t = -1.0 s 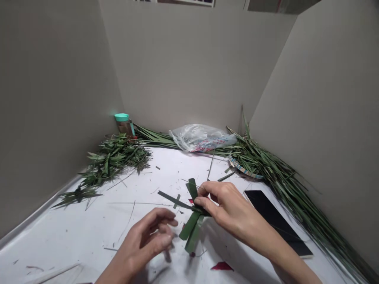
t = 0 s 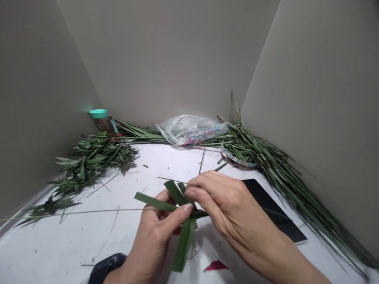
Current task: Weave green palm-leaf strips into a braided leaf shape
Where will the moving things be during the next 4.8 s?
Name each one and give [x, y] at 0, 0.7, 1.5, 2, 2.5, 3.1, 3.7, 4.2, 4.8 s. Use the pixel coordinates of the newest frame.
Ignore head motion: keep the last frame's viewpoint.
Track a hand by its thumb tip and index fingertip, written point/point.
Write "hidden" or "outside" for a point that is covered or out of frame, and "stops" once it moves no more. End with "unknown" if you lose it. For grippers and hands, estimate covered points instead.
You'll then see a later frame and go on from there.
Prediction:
partly woven green palm leaf: [186, 212] [165, 210] [168, 216] [170, 216] [168, 219] [170, 218] [172, 220] [171, 220] [181, 232]
left hand: [194, 202]/[191, 196] [172, 200]/[169, 196] [173, 207]/[171, 201] [174, 206]/[170, 212] [171, 217]/[175, 220] [174, 210]/[174, 213] [177, 208]/[175, 212] [175, 207]/[176, 210] [189, 222]/[191, 218]
right hand: [189, 188]/[188, 204] [196, 214]/[179, 196] unknown

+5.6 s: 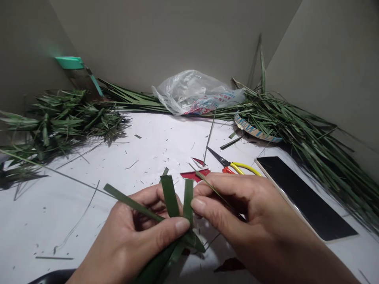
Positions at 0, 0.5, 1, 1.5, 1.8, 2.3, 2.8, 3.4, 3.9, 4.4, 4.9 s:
partly woven green palm leaf: [179, 230] [179, 228] [179, 227] [181, 226] [182, 224] [183, 231] [158, 217] [154, 218] [154, 222] [155, 223] [159, 226]
left hand: [195, 215]/[193, 194] [194, 224]/[186, 217] [195, 222]/[191, 191] [178, 201]/[181, 190] [177, 207]/[174, 186] [193, 218]/[187, 214] [173, 218]/[172, 216] [169, 229]/[176, 214] [168, 230]/[178, 229] [167, 242]/[179, 217] [179, 238]/[193, 224]
right hand: [202, 202]/[201, 227] [199, 202]/[204, 222] [197, 211]/[203, 229] [198, 207]/[201, 216] [199, 207]/[205, 210] [193, 210]/[196, 220] [186, 231]/[185, 246] [175, 260]/[192, 238] [187, 253]/[186, 230] unknown

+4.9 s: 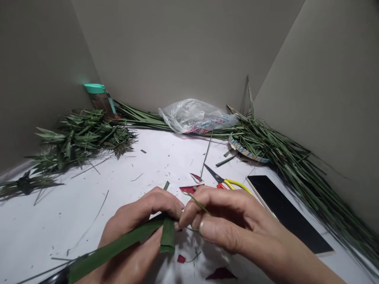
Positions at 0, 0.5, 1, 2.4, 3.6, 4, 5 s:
partly woven green palm leaf: [168, 222] [175, 221] [173, 229] [176, 235] stops
left hand: [181, 233]/[191, 224] [182, 216]/[182, 216] [187, 222]/[183, 225] [191, 225]/[189, 223] [187, 219]/[186, 210] [186, 227]/[188, 216] [189, 221]/[193, 210]
right hand: [191, 226]/[180, 231] [187, 220]/[185, 231] [194, 213]/[189, 221] [179, 222]/[181, 219] [187, 215]/[178, 212] [191, 216]/[178, 215] [187, 220]/[176, 219]

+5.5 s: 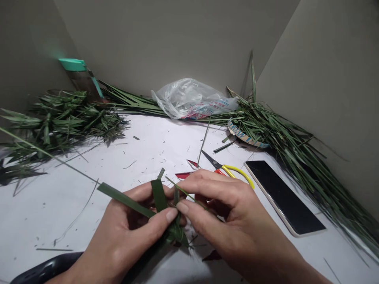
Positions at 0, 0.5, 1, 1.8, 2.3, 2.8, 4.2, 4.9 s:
left hand: [184, 217]/[184, 192] [181, 209]/[182, 189] [178, 201]/[174, 199] [179, 202]/[173, 198] [179, 205]/[176, 201] [179, 203]/[174, 202] [182, 203]/[185, 202] [181, 205]/[186, 206]
right hand: [180, 205]/[158, 200] [187, 207]/[163, 201] [187, 207]/[168, 200] [185, 207]/[167, 208] [182, 206]/[162, 204] [179, 203]/[162, 196] [178, 200]/[174, 208] [171, 209]/[164, 213]

